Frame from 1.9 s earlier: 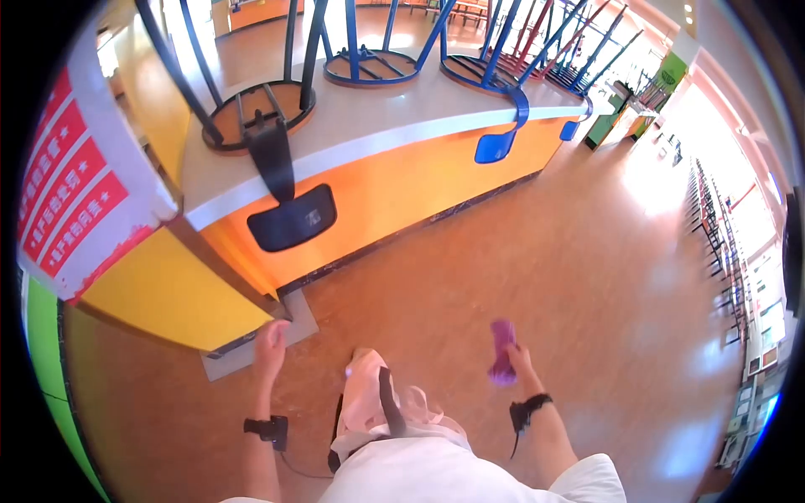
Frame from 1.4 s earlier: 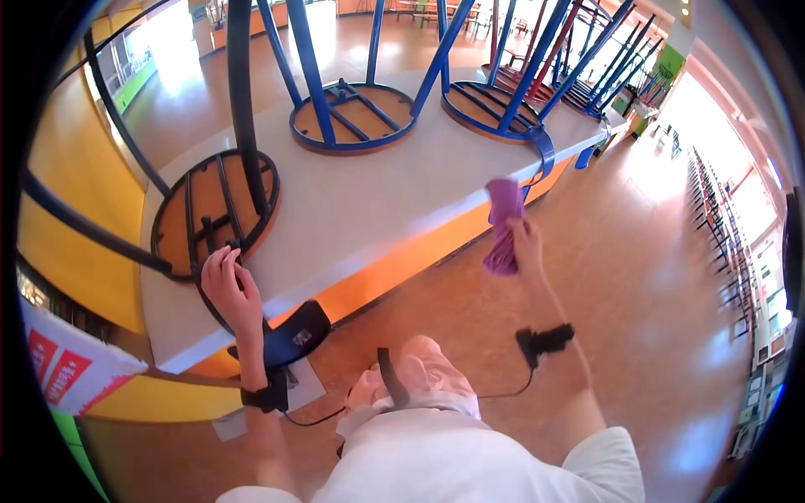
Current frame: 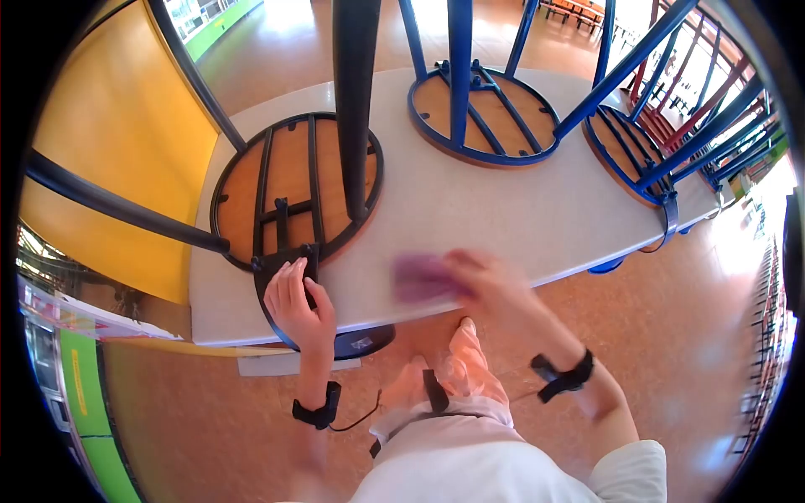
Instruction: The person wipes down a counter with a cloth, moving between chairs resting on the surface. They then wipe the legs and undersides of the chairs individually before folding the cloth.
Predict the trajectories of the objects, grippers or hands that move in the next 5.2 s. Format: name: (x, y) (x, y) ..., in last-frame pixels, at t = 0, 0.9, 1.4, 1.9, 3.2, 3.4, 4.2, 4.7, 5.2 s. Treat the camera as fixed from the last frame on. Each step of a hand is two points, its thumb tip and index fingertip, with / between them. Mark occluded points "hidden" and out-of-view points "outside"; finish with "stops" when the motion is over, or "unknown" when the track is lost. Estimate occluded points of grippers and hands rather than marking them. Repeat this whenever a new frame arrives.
purple cleaning cloth: (428, 279) (624, 211) (574, 196) (419, 304) (477, 271) (586, 206) (594, 201) (650, 218) (527, 245)
right hand: (462, 286)/(448, 255) (613, 220)/(620, 214) (582, 216)/(584, 201) (456, 290)/(439, 263) (511, 286)/(495, 252) (585, 226)/(590, 203) (595, 217)/(602, 206) (647, 223)/(654, 220) (548, 265)/(550, 232)

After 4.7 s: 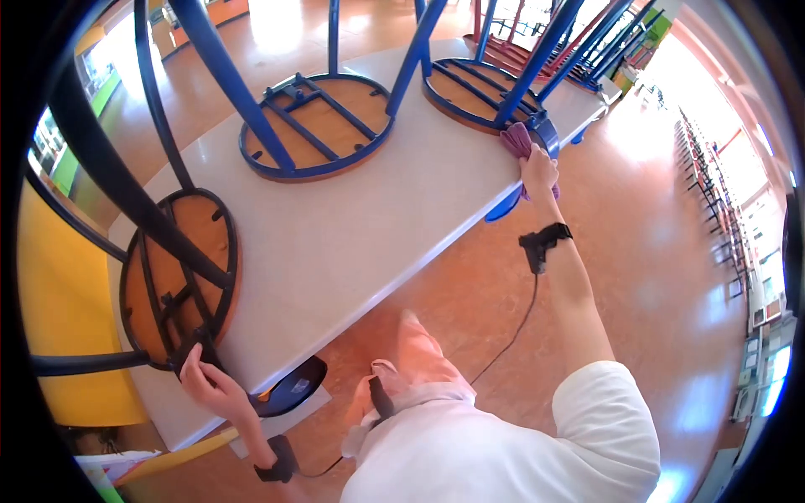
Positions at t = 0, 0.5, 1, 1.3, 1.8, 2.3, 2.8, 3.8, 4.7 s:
purple cleaning cloth: (521, 147) (383, 239) (471, 168) (283, 348) (188, 380) (183, 396) (295, 434) (198, 427) (177, 368)
left hand: (198, 359)/(196, 343) (197, 359)/(195, 343) (201, 360)/(195, 343) (184, 388)/(177, 374) (197, 459)/(184, 443) (216, 495)/(207, 480) (287, 445)/(255, 432) (197, 436)/(180, 425) (189, 389)/(164, 379)
right hand: (519, 154)/(527, 147) (415, 247)/(401, 216) (476, 180)/(482, 159) (320, 351)/(286, 328) (219, 386)/(194, 377) (209, 398)/(188, 391) (311, 429)/(283, 426) (367, 292)/(353, 296) (350, 265)/(343, 265)

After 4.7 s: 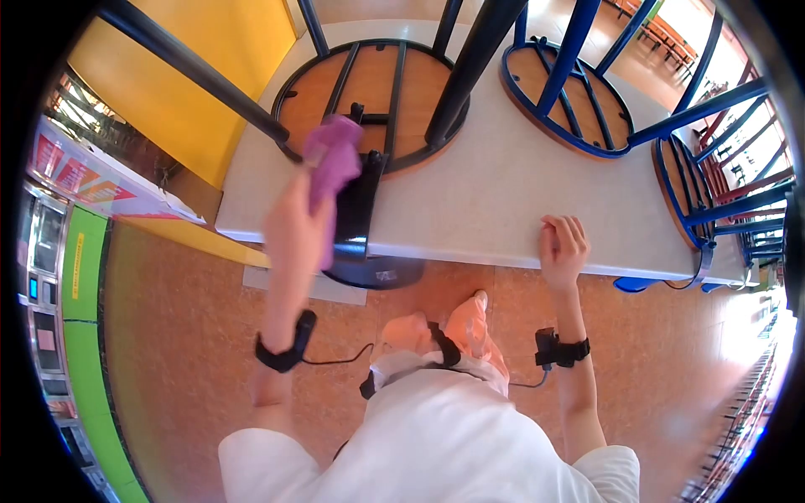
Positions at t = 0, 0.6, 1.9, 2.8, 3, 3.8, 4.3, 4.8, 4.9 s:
purple cleaning cloth: (330, 166) (452, 210) (657, 226) (706, 253) (708, 246) (712, 205) (726, 240) (734, 225) (734, 224)
left hand: (322, 192)/(303, 164) (445, 243)/(447, 204) (653, 237)/(655, 227) (700, 261)/(705, 253) (704, 254)/(708, 242) (713, 207)/(714, 197) (725, 245)/(727, 236) (732, 227)/(734, 223) (732, 226)/(734, 222)
right hand: (550, 222)/(547, 218) (553, 222)/(552, 219) (667, 318)/(669, 317) (708, 312)/(709, 311) (717, 294)/(719, 292) (730, 289)/(731, 287) (727, 302)/(728, 300) stops

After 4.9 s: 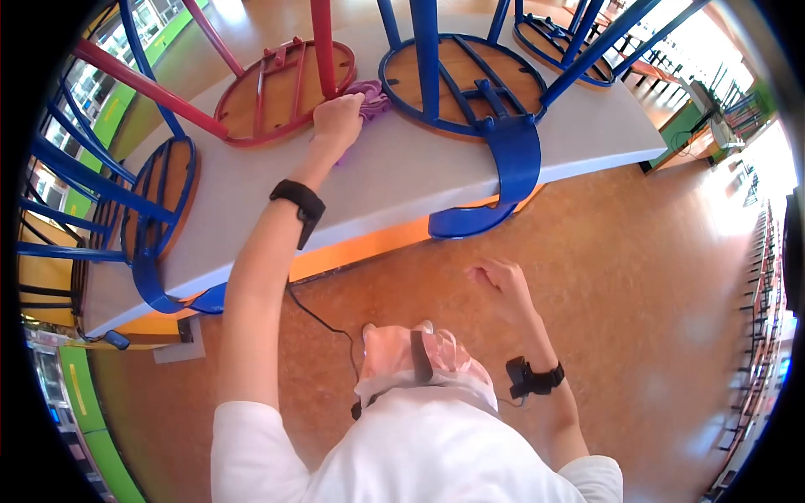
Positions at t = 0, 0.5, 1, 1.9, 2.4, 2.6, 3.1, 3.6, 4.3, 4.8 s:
purple cleaning cloth: (364, 104) (261, 186) (464, 159) (583, 152) (630, 154) (539, 159) (608, 128) (587, 137) (631, 114) (624, 102)
left hand: (357, 112)/(358, 100) (267, 199)/(257, 179) (461, 188)/(467, 157) (640, 220)/(646, 205) (614, 182)/(614, 167) (545, 172)/(535, 157) (611, 133)/(608, 133) (588, 140)/(581, 123) (636, 121)/(628, 111) (629, 109)/(621, 99)
right hand: (480, 273)/(474, 267) (518, 283)/(513, 280) (541, 290)/(536, 286) (624, 256)/(618, 256) (639, 227)/(635, 228) (645, 224)/(642, 224) (665, 229)/(662, 227) (670, 228)/(668, 226) (672, 159)/(670, 158) (650, 119)/(648, 120)

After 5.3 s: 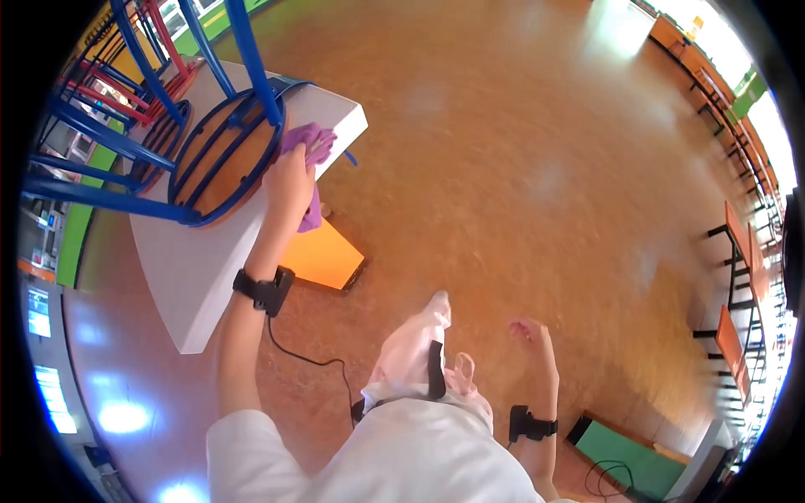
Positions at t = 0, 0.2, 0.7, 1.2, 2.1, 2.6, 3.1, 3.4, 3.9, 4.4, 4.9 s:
purple cleaning cloth: (308, 157) (318, 125) (312, 92) (312, 88) (240, 85) (201, 130) (193, 154) (208, 97) (231, 85) (191, 96) (221, 66)
left hand: (308, 160)/(302, 145) (318, 123)/(308, 119) (318, 100)/(307, 92) (329, 89)/(310, 91) (242, 83)/(237, 87) (199, 128)/(195, 135) (177, 153)/(174, 166) (213, 92)/(206, 100) (234, 83)/(225, 90) (193, 96)/(189, 98) (228, 64)/(216, 68)
right hand: (516, 323)/(512, 320) (522, 269)/(517, 267) (478, 129)/(473, 130) (427, 57)/(425, 61) (318, 53)/(317, 56) (243, 54)/(238, 55) (214, 74)/(208, 74) (216, 73)/(211, 73) (214, 69)/(210, 69) stops

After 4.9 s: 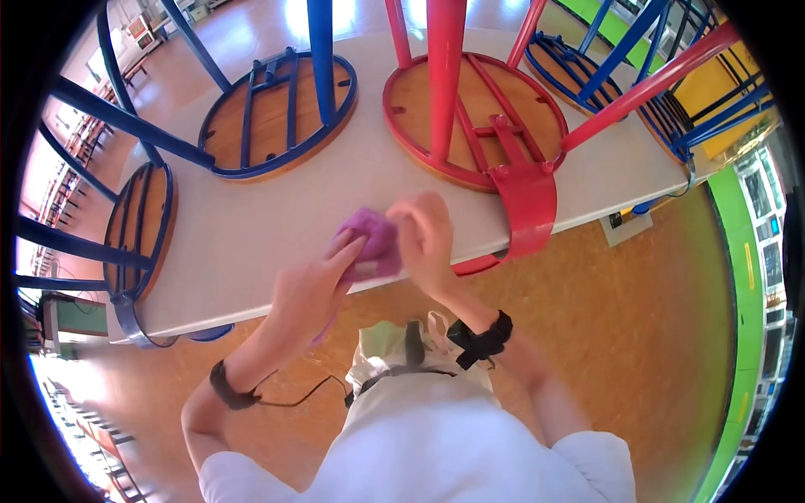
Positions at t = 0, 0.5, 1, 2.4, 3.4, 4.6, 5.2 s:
purple cleaning cloth: (366, 248) (353, 213) (460, 217) (589, 138) (598, 161) (655, 138) (604, 100)
left hand: (352, 273)/(368, 233) (330, 230)/(349, 205) (434, 245)/(457, 212) (591, 135)/(583, 128) (601, 175)/(594, 148) (656, 146)/(654, 133) (611, 78)/(605, 74)
right hand: (405, 217)/(396, 215) (417, 230)/(403, 215) (464, 300)/(455, 299) (672, 240)/(672, 240) (670, 178)/(672, 177) (695, 192)/(697, 192) (699, 185)/(699, 185)

